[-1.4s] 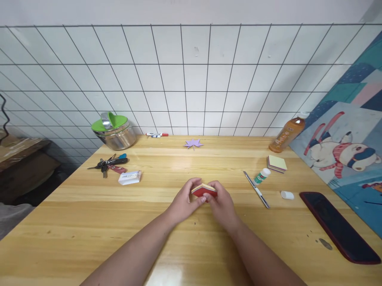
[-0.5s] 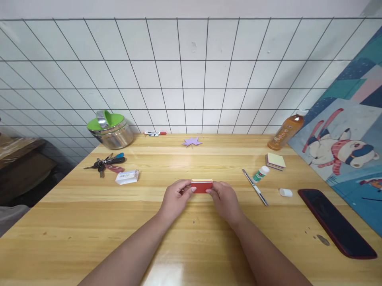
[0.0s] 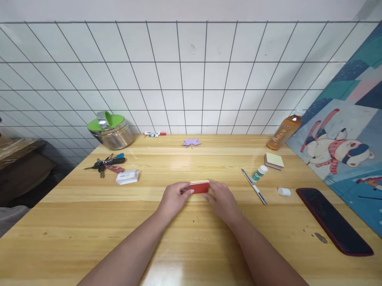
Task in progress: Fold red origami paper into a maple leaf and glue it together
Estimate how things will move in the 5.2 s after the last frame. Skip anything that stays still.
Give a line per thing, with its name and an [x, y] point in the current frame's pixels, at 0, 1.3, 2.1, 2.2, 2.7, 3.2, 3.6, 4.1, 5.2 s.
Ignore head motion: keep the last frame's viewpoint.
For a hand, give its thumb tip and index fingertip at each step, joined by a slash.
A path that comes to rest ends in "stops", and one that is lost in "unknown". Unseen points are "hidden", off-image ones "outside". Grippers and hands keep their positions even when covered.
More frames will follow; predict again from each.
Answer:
stack of origami paper with red top: [199, 188] [199, 185] [195, 186] [194, 185] [206, 182] [231, 177] stops
left hand: [193, 190]/[196, 190] [197, 187]/[198, 179] [193, 185]/[193, 181] [193, 184]/[192, 181] [197, 188]/[197, 178] [199, 192]/[204, 192] [199, 192]/[202, 193] [199, 192]/[201, 194] [192, 195]/[194, 198]
right hand: [206, 193]/[204, 185] [203, 191]/[203, 178] [202, 189]/[196, 184] [203, 189]/[197, 184] [216, 182]/[214, 182] [239, 178]/[240, 181] [236, 181]/[230, 175] [233, 181]/[230, 182] [199, 199]/[197, 202]

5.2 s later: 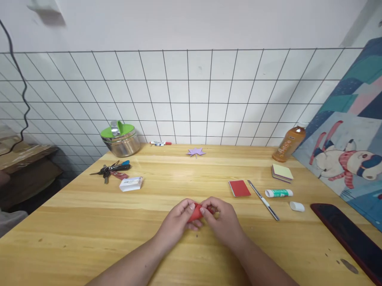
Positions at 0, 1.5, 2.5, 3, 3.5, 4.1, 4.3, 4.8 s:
red origami sheet: [196, 212] [201, 209] [202, 209] [203, 206] [203, 204] [200, 203] [202, 205] [207, 206]
left hand: [197, 205]/[198, 209] [204, 213]/[202, 216] [203, 214]/[204, 219] [203, 211]/[203, 222] [202, 210]/[203, 221] [199, 208]/[200, 218] [201, 209]/[200, 220] [204, 213]/[204, 224]
right hand: [203, 210]/[201, 213] [206, 205]/[205, 212] [206, 203]/[206, 212] [204, 205]/[206, 206] [198, 210]/[201, 214] [220, 192]/[223, 201] [212, 199]/[210, 201] [205, 209]/[206, 214]

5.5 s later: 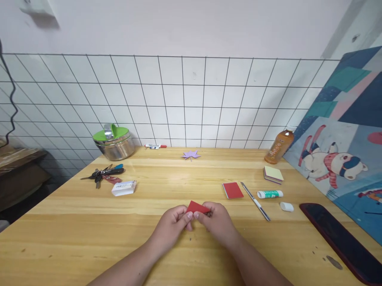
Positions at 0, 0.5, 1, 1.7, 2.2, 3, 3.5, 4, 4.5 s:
red origami sheet: [197, 208] [194, 205] [194, 209] [193, 212] [195, 216] [193, 205] [197, 206] stops
left hand: [193, 211]/[192, 221] [190, 208]/[186, 222] [194, 213]/[193, 223] [197, 219]/[192, 226] [189, 207]/[197, 216] [189, 208]/[193, 202] [191, 211]/[196, 212] [196, 215]/[200, 220] [189, 206]/[198, 216]
right hand: [196, 212]/[199, 218] [213, 199]/[212, 208] [199, 212]/[194, 207] [200, 213]/[195, 212] [205, 213]/[197, 218] [199, 219]/[192, 215] [198, 208]/[199, 210] [200, 206]/[201, 209] [201, 204]/[202, 208]

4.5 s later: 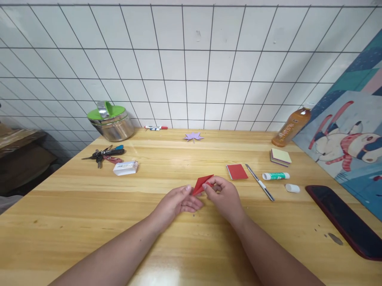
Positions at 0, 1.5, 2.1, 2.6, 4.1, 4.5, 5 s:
red origami sheet: [202, 184] [199, 186] [198, 186] [198, 185] [200, 198] [200, 198] [196, 201]
left hand: [192, 186]/[200, 196] [200, 194]/[202, 197] [199, 192]/[200, 195] [197, 191]/[196, 194] [196, 190]/[191, 195] [190, 184]/[193, 186] [196, 192]/[198, 197]
right hand: [204, 185]/[204, 189] [201, 189]/[202, 193] [195, 190]/[195, 191] [207, 181]/[203, 189] [195, 195]/[195, 189] [195, 195]/[198, 195] [198, 191]/[197, 188]

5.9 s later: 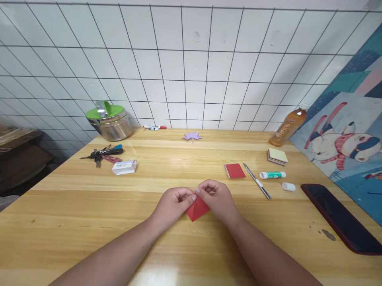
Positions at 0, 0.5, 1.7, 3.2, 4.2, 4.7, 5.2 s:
red origami sheet: [196, 207] [199, 210] [197, 211] [202, 208] [200, 210] [199, 202] [199, 197]
left hand: [198, 196]/[198, 203] [199, 199]/[199, 208] [197, 196]/[197, 202] [200, 203]/[200, 207] [200, 207]/[197, 206] [198, 199]/[197, 199] [193, 187]/[191, 192]

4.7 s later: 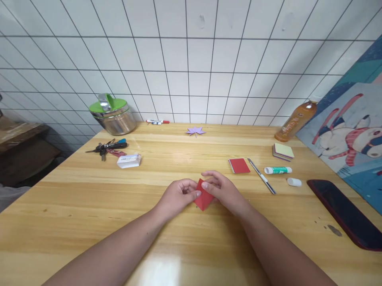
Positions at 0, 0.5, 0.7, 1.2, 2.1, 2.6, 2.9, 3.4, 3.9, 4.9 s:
red origami sheet: [203, 195] [203, 191] [202, 184] [204, 187] [199, 189] [198, 191] [201, 190] [201, 194] [199, 193] [202, 190]
left hand: [202, 193]/[201, 192] [197, 181]/[195, 185] [194, 179]/[193, 184] [195, 180]/[194, 184] [193, 180]/[194, 181] [195, 181]/[194, 187] [196, 181]/[195, 187] [198, 184]/[197, 190] [197, 182]/[195, 186] [206, 191]/[202, 202]
right hand: [201, 185]/[200, 182] [201, 189]/[202, 187] [199, 187]/[200, 184] [201, 189]/[201, 185] [208, 186]/[194, 182] [207, 188]/[192, 186] [209, 185]/[197, 176] [201, 188]/[198, 192] [203, 187]/[201, 195] [203, 181]/[200, 177]

